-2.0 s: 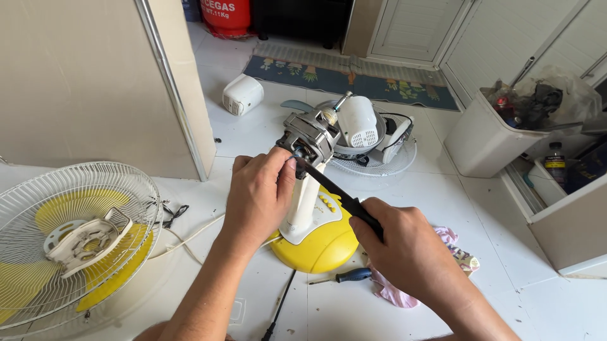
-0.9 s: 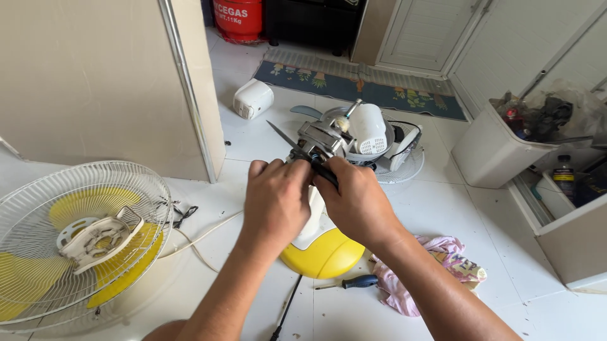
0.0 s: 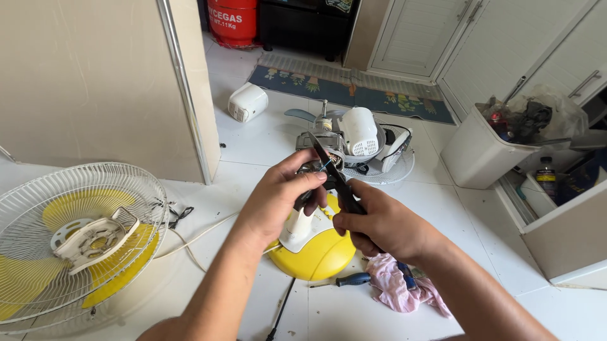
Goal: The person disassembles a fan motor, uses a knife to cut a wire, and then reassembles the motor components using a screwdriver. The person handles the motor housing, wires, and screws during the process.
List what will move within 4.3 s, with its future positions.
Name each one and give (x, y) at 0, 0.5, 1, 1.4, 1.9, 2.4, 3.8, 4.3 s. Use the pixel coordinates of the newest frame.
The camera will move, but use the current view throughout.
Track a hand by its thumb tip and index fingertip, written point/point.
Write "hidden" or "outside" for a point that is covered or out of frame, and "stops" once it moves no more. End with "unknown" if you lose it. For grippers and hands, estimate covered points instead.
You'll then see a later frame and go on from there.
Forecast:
black knife: (340, 182) (332, 168) (343, 178) (366, 191) (390, 204) (463, 179) (357, 207) (312, 176)
fan stand with yellow base and exposed motor: (303, 220) (305, 224) (308, 226) (329, 219) (349, 224) (328, 200) (324, 203) (325, 188)
left hand: (321, 175)/(331, 162) (322, 178)/(335, 171) (329, 183)/(332, 176) (345, 182)/(342, 176) (368, 191)/(368, 183) (315, 162)/(314, 156) (317, 177)/(313, 183) (308, 174)/(307, 180)
right hand: (337, 213)/(341, 211) (334, 191)/(339, 209) (348, 200)/(357, 217) (370, 212)/(383, 233) (394, 227)/(412, 257) (466, 190)/(451, 215) (358, 227)/(373, 231) (319, 202)/(331, 206)

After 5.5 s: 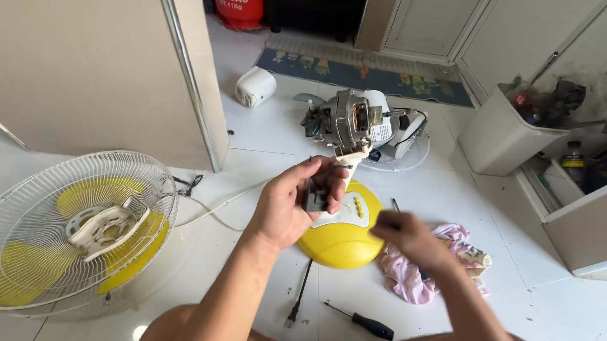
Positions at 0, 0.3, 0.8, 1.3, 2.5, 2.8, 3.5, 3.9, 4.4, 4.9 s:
black knife: (374, 198) (384, 205) (406, 201) (396, 204) (367, 221) (376, 166) (379, 215) (512, 209) (572, 239) (582, 233)
fan stand with yellow base and exposed motor: (343, 185) (343, 185) (340, 179) (267, 155) (248, 156) stops
small black capacitor with cut wires: (314, 197) (364, 210) (391, 217) (386, 218) (373, 237) stops
round grey fan base: (363, 118) (363, 118) (363, 118) (363, 118) (363, 118) (363, 118) (362, 156) (421, 158) (500, 223) (492, 233)
white vented motor cover: (377, 116) (377, 116) (377, 116) (377, 116) (377, 116) (377, 116) (381, 154) (439, 159) (521, 235) (516, 243)
small white wire fan grille: (389, 152) (389, 152) (389, 152) (389, 152) (389, 152) (389, 152) (388, 184) (391, 173) stops
blue three-blade propeller: (309, 99) (309, 99) (309, 99) (309, 99) (309, 99) (309, 99) (314, 134) (355, 143) stops
white fan stand column with black cord: (408, 135) (408, 135) (408, 135) (408, 135) (408, 135) (408, 135) (424, 159) (428, 160) (433, 162) (433, 162)
black plastic tray with screws: hidden hidden hidden hidden (414, 110) (414, 110) (412, 140) (413, 144) (414, 149) (414, 149)
left hand: (314, 162)/(341, 171) (358, 213)/(367, 201) (341, 189)/(324, 174) (274, 164)/(254, 151) (305, 177)/(291, 163) (329, 189)/(320, 179) (332, 174)/(333, 178) (374, 175)/(372, 172) (463, 233)/(457, 228) (428, 220)/(423, 220)
right hand: (371, 230)/(374, 229) (363, 224)/(362, 227) (390, 217)/(389, 226) (383, 221)/(384, 230) (366, 232)/(375, 236) (380, 179)/(382, 169) (387, 223)/(382, 217) (491, 224)/(482, 216) (553, 248)/(548, 254) (565, 244)/(569, 259)

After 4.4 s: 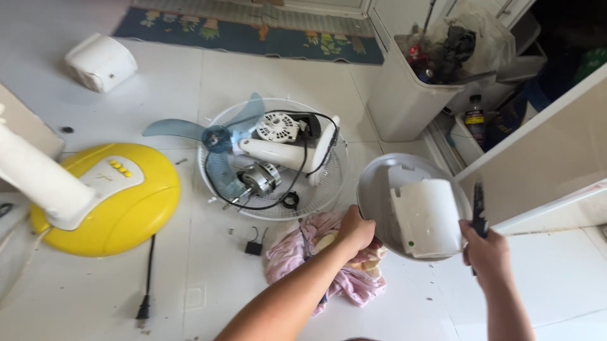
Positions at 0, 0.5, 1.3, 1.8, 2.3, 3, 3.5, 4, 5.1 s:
black knife: (478, 216) (488, 207) (324, 248) (308, 261) stops
round grey fan base: (410, 204) (393, 216) stops
white vented motor cover: (427, 218) (412, 229) stops
silver fan motor with shaft: (260, 178) (260, 178) (270, 165) (235, 154) (225, 127) (222, 67) (179, 25) (161, 137) (147, 202)
white fan stand column with black cord: (289, 154) (289, 154) (289, 154) (289, 154) (289, 154) (292, 157) (291, 136) (283, 161) (218, 182)
cream plastic gearbox: hidden hidden hidden hidden (234, 169) (246, 135) (230, 122) (214, 184) (234, 225)
left hand: (371, 220)/(367, 214) (334, 211)/(331, 210) (277, 178)/(263, 151) (235, 153)/(236, 140) (230, 126)/(225, 117) (212, 60)/(243, 62) (157, 18)/(212, 27) (128, 125)/(185, 125) (108, 175)/(186, 175)
right hand: (462, 225)/(459, 231) (473, 220)/(479, 234) (345, 259)/(346, 254) (285, 203)/(291, 178) (269, 231)/(262, 224) (287, 174)/(310, 148) (295, 132)/(312, 130) (288, 158)/(305, 153) (230, 220)/(226, 200)

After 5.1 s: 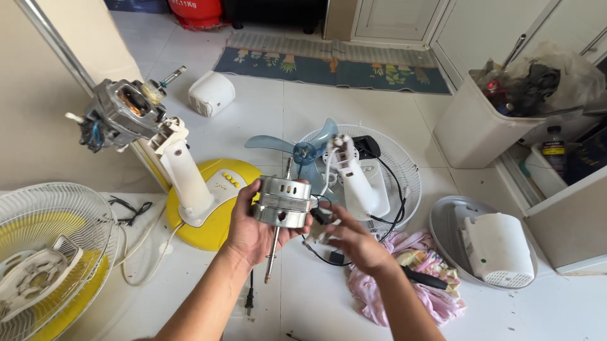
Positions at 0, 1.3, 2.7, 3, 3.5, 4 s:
silver fan motor with shaft: (284, 202) (276, 224) (281, 228) (264, 212) (234, 215) (234, 228)
cream plastic gearbox: (327, 230) (361, 217) (312, 260) (294, 247) (264, 247) (259, 255)
black plastic tray with screws: (364, 147) (364, 147) (381, 157) (382, 153) (399, 145) (337, 267)
round white perforated motor cap: (355, 153) (355, 153) (355, 153) (351, 152) (318, 174) (318, 174)
left hand: (256, 179)/(306, 183) (268, 216)/(280, 200) (271, 211)/(285, 204) (253, 195)/(268, 195) (221, 197)/(237, 202) (223, 209)/(233, 210)
right hand: (330, 224)/(322, 208) (383, 205)/(359, 203) (408, 146)/(409, 149) (411, 161)/(406, 163) (435, 164)/(428, 162) (385, 258)/(378, 253)

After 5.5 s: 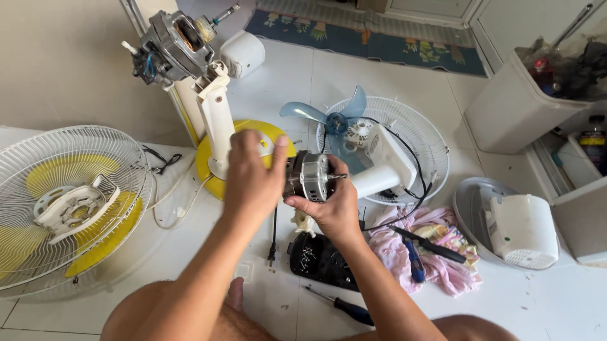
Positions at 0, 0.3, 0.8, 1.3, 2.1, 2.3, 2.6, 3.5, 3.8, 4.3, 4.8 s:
silver fan motor with shaft: (309, 177) (312, 176) (289, 163) (286, 165) (296, 182) (290, 176) (290, 176) (293, 177) (295, 177) (307, 177) (330, 190)
cream plastic gearbox: (303, 222) (302, 218) (302, 212) (307, 216) (352, 195) (345, 190) (347, 188) (338, 185) (338, 185) (347, 187) (351, 183)
left hand: (283, 138)/(263, 145) (286, 156)/(313, 181) (265, 140)/(299, 148) (260, 141)/(297, 150) (279, 166)/(297, 163) (277, 164)/(291, 159) (275, 163)/(288, 157) (271, 159)/(293, 158) (275, 166)/(290, 160) (325, 192)/(292, 151) (353, 216)/(306, 158)
right hand: (288, 203)/(324, 159) (285, 199)/(335, 154) (346, 186)/(332, 182) (316, 226)/(311, 208) (366, 201)/(346, 189) (357, 206)/(345, 192) (348, 206)/(347, 192) (341, 201)/(352, 190) (343, 200)/(351, 193) (359, 196)/(349, 197) (355, 200)/(336, 192)

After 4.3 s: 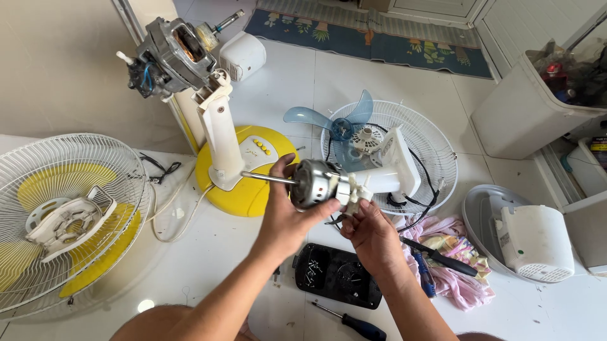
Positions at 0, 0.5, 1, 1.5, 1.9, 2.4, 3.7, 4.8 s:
silver fan motor with shaft: (314, 185) (340, 200) (317, 179) (296, 174) (283, 177) (301, 161) (310, 197) (309, 190)
cream plastic gearbox: (354, 193) (359, 189) (364, 185) (366, 187) (374, 193) (366, 184) (343, 211) (332, 199)
left hand: (334, 203)/(297, 156) (364, 227)/(313, 165) (316, 193)/(303, 154) (266, 165)/(294, 155) (256, 164)/(300, 156) (273, 164)/(307, 158) (295, 166)/(314, 178) (294, 160)/(313, 169)
right hand: (367, 203)/(356, 204) (362, 207)/(341, 198) (367, 201)/(362, 183) (376, 201)/(364, 185) (392, 206)/(368, 194) (379, 197)/(361, 185) (331, 229)/(349, 198) (327, 218)/(341, 197)

